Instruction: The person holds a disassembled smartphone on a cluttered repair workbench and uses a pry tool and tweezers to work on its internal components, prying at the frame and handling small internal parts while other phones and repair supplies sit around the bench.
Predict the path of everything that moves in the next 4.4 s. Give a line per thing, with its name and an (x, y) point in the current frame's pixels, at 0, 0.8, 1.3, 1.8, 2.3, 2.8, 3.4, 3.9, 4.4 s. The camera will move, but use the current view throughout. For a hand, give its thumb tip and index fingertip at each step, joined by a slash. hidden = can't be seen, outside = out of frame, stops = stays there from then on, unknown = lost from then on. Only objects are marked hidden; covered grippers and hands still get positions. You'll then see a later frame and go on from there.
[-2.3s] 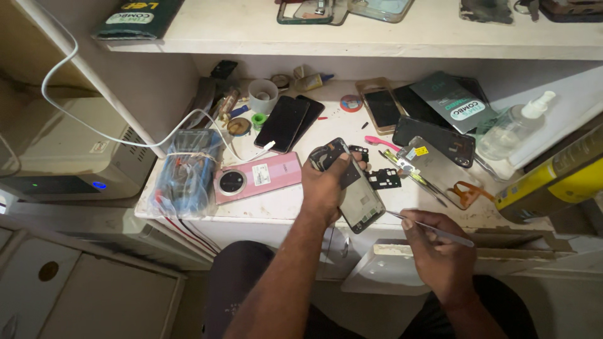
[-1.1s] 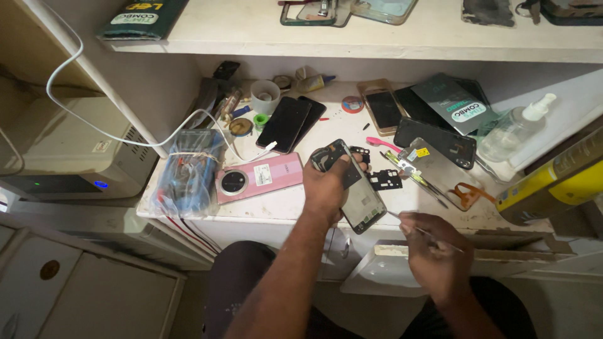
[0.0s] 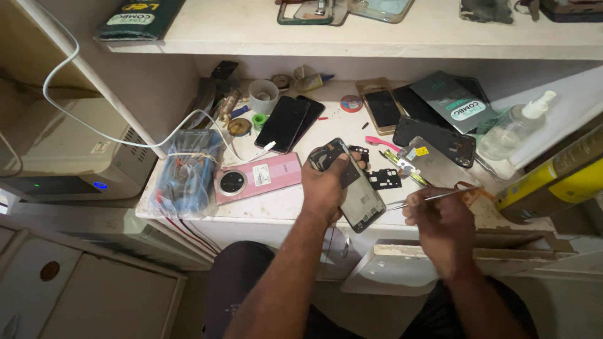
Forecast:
metal tweezers: (432, 198) (426, 189) (425, 188) (418, 186) (415, 185) (416, 185) (418, 194) (428, 202) hidden
right hand: (412, 198)/(413, 199) (408, 191)/(413, 198) (408, 188)/(409, 195) (402, 188)/(406, 196) (395, 189)/(402, 199) (395, 194)/(400, 201) (405, 201)/(401, 203) (407, 203)/(405, 205) (380, 232)/(383, 217)

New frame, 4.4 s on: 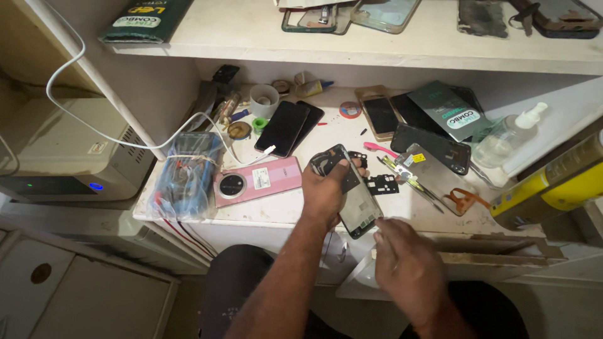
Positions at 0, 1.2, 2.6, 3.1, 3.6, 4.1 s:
disassembled smartphone frame: (348, 191) (346, 191) (338, 198) stops
metal tweezers: hidden (401, 240) (355, 183) (353, 181) (347, 198) (349, 188)
left hand: (346, 162)/(348, 157) (314, 148)/(353, 159) (305, 161)/(334, 161) (305, 162)/(334, 161) (306, 160)/(348, 160) (306, 160)/(343, 160)
right hand: (377, 237)/(380, 222) (374, 236)/(375, 220) (338, 182)/(339, 171) (335, 180)/(336, 171) (327, 190)/(330, 180) (328, 184)/(330, 175)

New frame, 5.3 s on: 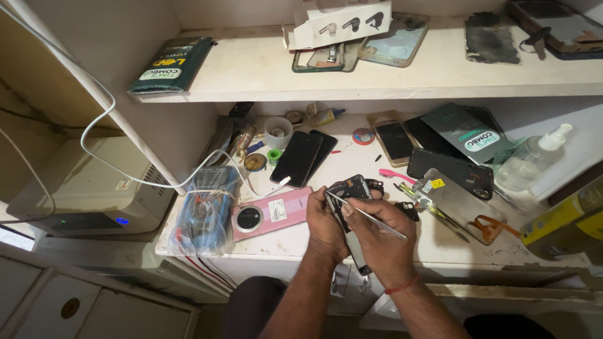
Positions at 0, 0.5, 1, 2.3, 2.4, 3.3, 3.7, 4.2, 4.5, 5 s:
metal tweezers: (367, 216) (366, 219) (367, 235) (361, 220) (360, 219) (366, 218) stops
right hand: (348, 211)/(350, 203) (346, 216)/(348, 208) (346, 230)/(349, 223) (344, 217)/(348, 206) (341, 215)/(344, 206) (345, 214)/(349, 208) (346, 213)/(350, 206) (346, 213)/(350, 209) stops

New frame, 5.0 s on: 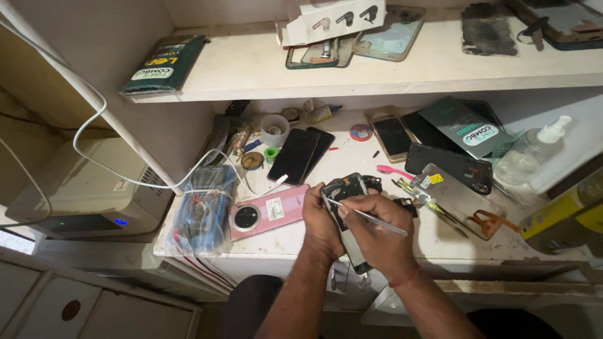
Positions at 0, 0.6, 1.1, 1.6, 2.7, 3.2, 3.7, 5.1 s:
metal tweezers: (366, 216) (365, 212) (366, 222) (368, 225) (367, 219) (369, 218) (369, 227) (396, 253)
left hand: (321, 184)/(346, 185) (320, 185)/(347, 186) (323, 183)/(355, 181) (319, 184)/(356, 182) (319, 185)/(353, 184) (321, 184)/(354, 184) (320, 184)/(361, 182) (305, 185)/(351, 176)
right hand: (344, 211)/(348, 209) (344, 208)/(347, 202) (344, 217)/(347, 214) (347, 221)/(349, 217) (346, 214)/(347, 207) (348, 215)/(348, 208) (347, 224)/(348, 218) (372, 250)/(375, 239)

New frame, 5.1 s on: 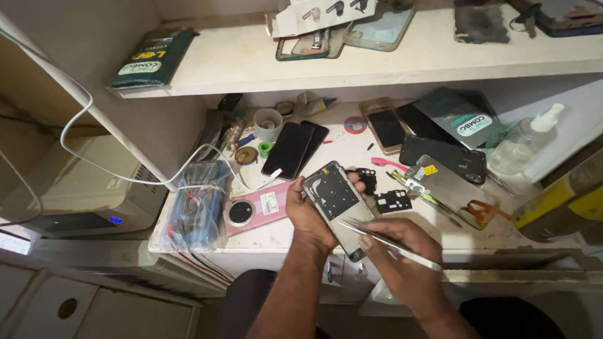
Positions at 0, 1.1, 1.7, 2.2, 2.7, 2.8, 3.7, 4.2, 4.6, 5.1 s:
disassembled smartphone frame: (343, 210) (346, 212) (346, 213) (343, 213) (340, 211) (340, 211) (341, 209) (364, 191) (373, 203) (369, 212)
metal tweezers: (391, 245) (407, 293) (407, 293) (407, 290) (400, 292) (398, 292) (410, 276) (425, 203) (421, 196) (414, 188)
left hand: (300, 179)/(346, 169) (297, 175)/(340, 170) (297, 176)/(336, 169) (296, 177)/(332, 170) (292, 178)/(330, 168) (291, 179)/(329, 168) (275, 182)/(326, 169) (330, 184)/(337, 168) (344, 222)/(344, 211) (332, 231)/(338, 222)
right hand: (367, 242)/(371, 231) (380, 288)/(379, 277) (382, 288)/(381, 277) (382, 286)/(380, 277) (377, 286)/(377, 277) (374, 285)/(375, 274) (433, 255)/(409, 259) (400, 201)/(411, 204) (416, 210)/(412, 190) (410, 221)/(400, 198)

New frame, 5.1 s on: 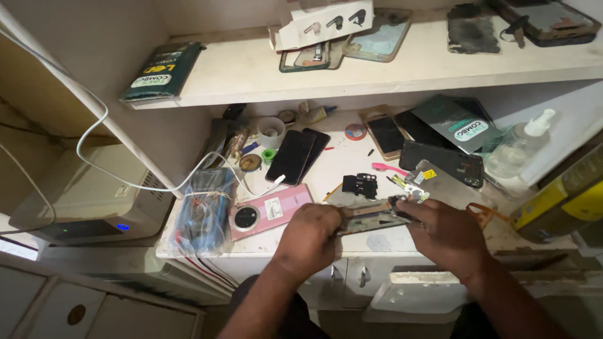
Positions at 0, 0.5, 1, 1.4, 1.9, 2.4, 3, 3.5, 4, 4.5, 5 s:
disassembled smartphone frame: (370, 217) (368, 200) (336, 206) stops
metal tweezers: (414, 192) (407, 181) (414, 223) (415, 241) (411, 247) (405, 252) (397, 255) (392, 247) (387, 234) (383, 227) (387, 232)
left hand: (335, 235)/(341, 227) (358, 229)/(345, 231) (341, 211)/(342, 212) (342, 210)/(336, 212) (344, 212)/(342, 213) (345, 211)/(341, 213) (344, 211)/(344, 216) stops
right hand: (411, 225)/(401, 202) (390, 186)/(383, 165) (471, 188)/(405, 204) (391, 237)/(392, 226) (388, 239)/(389, 233) (384, 244)/(387, 234) (376, 241)/(381, 230) (373, 237)/(376, 224) (367, 224)/(369, 217) (365, 218)/(367, 212) (369, 224)/(371, 217)

